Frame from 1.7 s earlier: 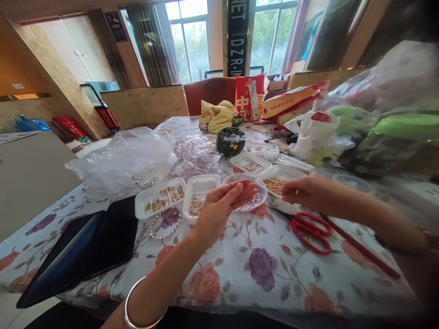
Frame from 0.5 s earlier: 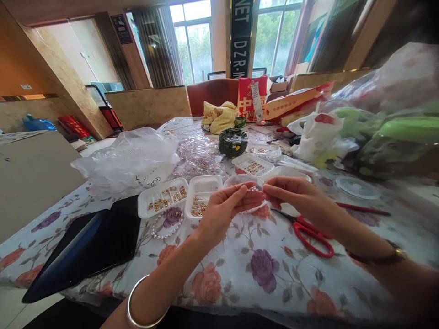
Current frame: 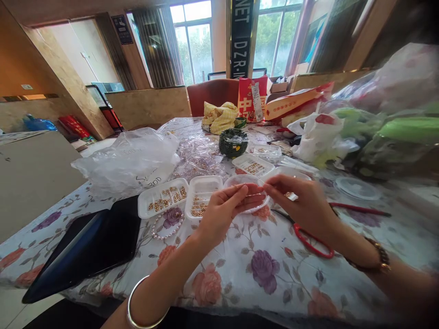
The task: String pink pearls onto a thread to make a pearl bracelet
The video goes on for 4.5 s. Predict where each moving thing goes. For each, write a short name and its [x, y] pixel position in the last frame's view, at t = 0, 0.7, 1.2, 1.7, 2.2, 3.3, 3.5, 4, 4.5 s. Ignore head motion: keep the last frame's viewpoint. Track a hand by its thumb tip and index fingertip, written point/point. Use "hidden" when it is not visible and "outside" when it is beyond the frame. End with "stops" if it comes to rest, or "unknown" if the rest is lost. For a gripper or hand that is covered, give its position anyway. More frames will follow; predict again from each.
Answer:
pink pearl strand on thread: [255, 198] [262, 203] [262, 204] [262, 201] [255, 205] [250, 210] stops
left hand: [248, 186]/[259, 186] [260, 195]/[267, 196] [261, 196]/[267, 197] [259, 195]/[267, 195] [242, 184]/[252, 180] stops
right hand: [265, 189]/[264, 192] [270, 182]/[270, 190] [273, 177]/[269, 190] [267, 186]/[269, 196] [264, 194]/[263, 194] [263, 230]/[259, 228] stops

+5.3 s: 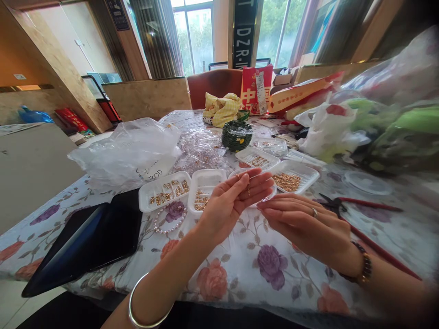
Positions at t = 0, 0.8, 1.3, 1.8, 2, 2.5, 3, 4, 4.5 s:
thin gold tube bead: [248, 186] [248, 186] [248, 185] [248, 185] [248, 185] [248, 185] [248, 186] [254, 184] [256, 183]
right hand: [269, 219]/[267, 220] [267, 212]/[268, 211] [269, 206]/[265, 199] [269, 206]/[267, 203] [269, 210]/[265, 205] [271, 210]/[264, 206] [271, 210]/[262, 207] [257, 195]/[256, 199] [263, 190]/[255, 194]

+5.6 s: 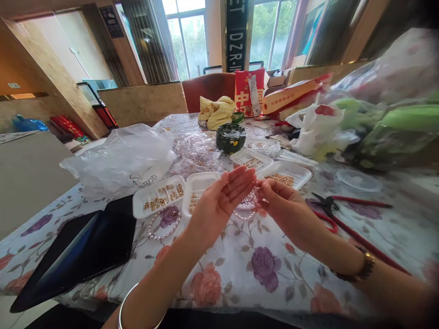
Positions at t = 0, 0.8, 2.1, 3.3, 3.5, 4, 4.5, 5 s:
pink pearl strand on thread: [247, 207] [254, 220] [253, 222] [253, 218] [253, 218] [253, 219] [253, 219] [260, 228]
left hand: [228, 172]/[246, 168] [237, 178]/[256, 169] [243, 180]/[261, 168] [241, 179]/[260, 172] [242, 181]/[261, 174] [249, 185]/[261, 178] [253, 186]/[266, 179] [259, 186]/[275, 187]
right hand: [261, 185]/[261, 196] [262, 212]/[257, 211] [264, 221]/[247, 219] [252, 201]/[255, 204] [250, 200]/[251, 202] [249, 197]/[247, 202] [250, 201]/[248, 208] [258, 210]/[259, 220]

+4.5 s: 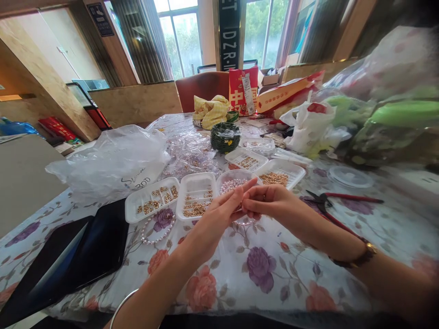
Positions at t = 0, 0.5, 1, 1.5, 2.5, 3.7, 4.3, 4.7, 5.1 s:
pink pearl strand on thread: [246, 221] [254, 230] [258, 209] [260, 214] [256, 214] [249, 219] [247, 223] [246, 223] [244, 224]
left hand: [246, 187]/[259, 180] [251, 187]/[268, 188] [253, 191]/[256, 192] [269, 205]/[263, 175] [261, 173]/[259, 173] [259, 180]/[259, 184] [254, 183]/[252, 183] [253, 183]/[249, 184] [250, 182]/[246, 184]
right hand: [243, 203]/[242, 210] [251, 212]/[253, 222] [261, 183]/[258, 189] [261, 180]/[257, 185] [261, 184]/[254, 184] [253, 187]/[243, 193] [252, 188]/[246, 197] [250, 188]/[244, 197] [246, 187]/[243, 198]

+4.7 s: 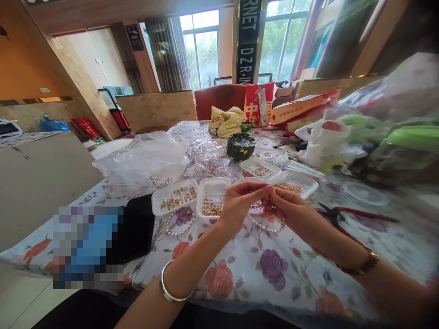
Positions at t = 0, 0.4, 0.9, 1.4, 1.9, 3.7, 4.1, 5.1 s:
left hand: [273, 188]/[269, 189] [271, 187]/[267, 188] [265, 185]/[263, 190] [266, 185]/[261, 188] [253, 177]/[252, 182] [265, 184]/[260, 188] [268, 184]/[262, 189] [279, 192]/[271, 199]
right hand: [269, 192]/[262, 200] [266, 192]/[261, 201] [240, 175]/[237, 175] [151, 210]/[153, 206] [152, 207]/[154, 200] [192, 204]/[195, 211] [274, 164]/[274, 164] [275, 180]/[270, 186]

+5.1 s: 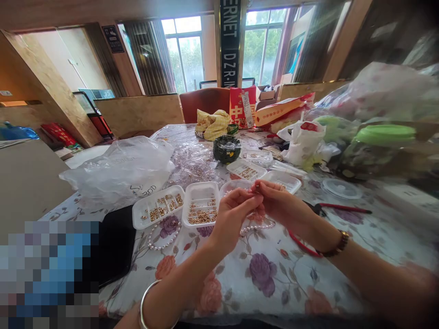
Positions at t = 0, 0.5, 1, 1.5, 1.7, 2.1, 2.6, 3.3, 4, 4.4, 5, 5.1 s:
left hand: [262, 196]/[255, 204] [261, 199]/[260, 203] [260, 197]/[258, 200] [258, 195]/[256, 198] [259, 196]/[256, 198] [258, 195]/[255, 198] [260, 195]/[258, 200] [263, 197]/[263, 198] [260, 192]/[264, 197] [262, 193]/[265, 196] [269, 202]/[269, 200] [270, 202]/[270, 201]
right hand: [258, 184]/[254, 191] [257, 186]/[253, 198] [259, 187]/[253, 194] [258, 186]/[252, 191] [259, 187]/[253, 191] [258, 185]/[250, 193] [260, 182]/[254, 190] [261, 192]/[257, 196] [265, 187]/[263, 193] [268, 185]/[264, 193] [274, 181]/[270, 191] [273, 181]/[272, 191]

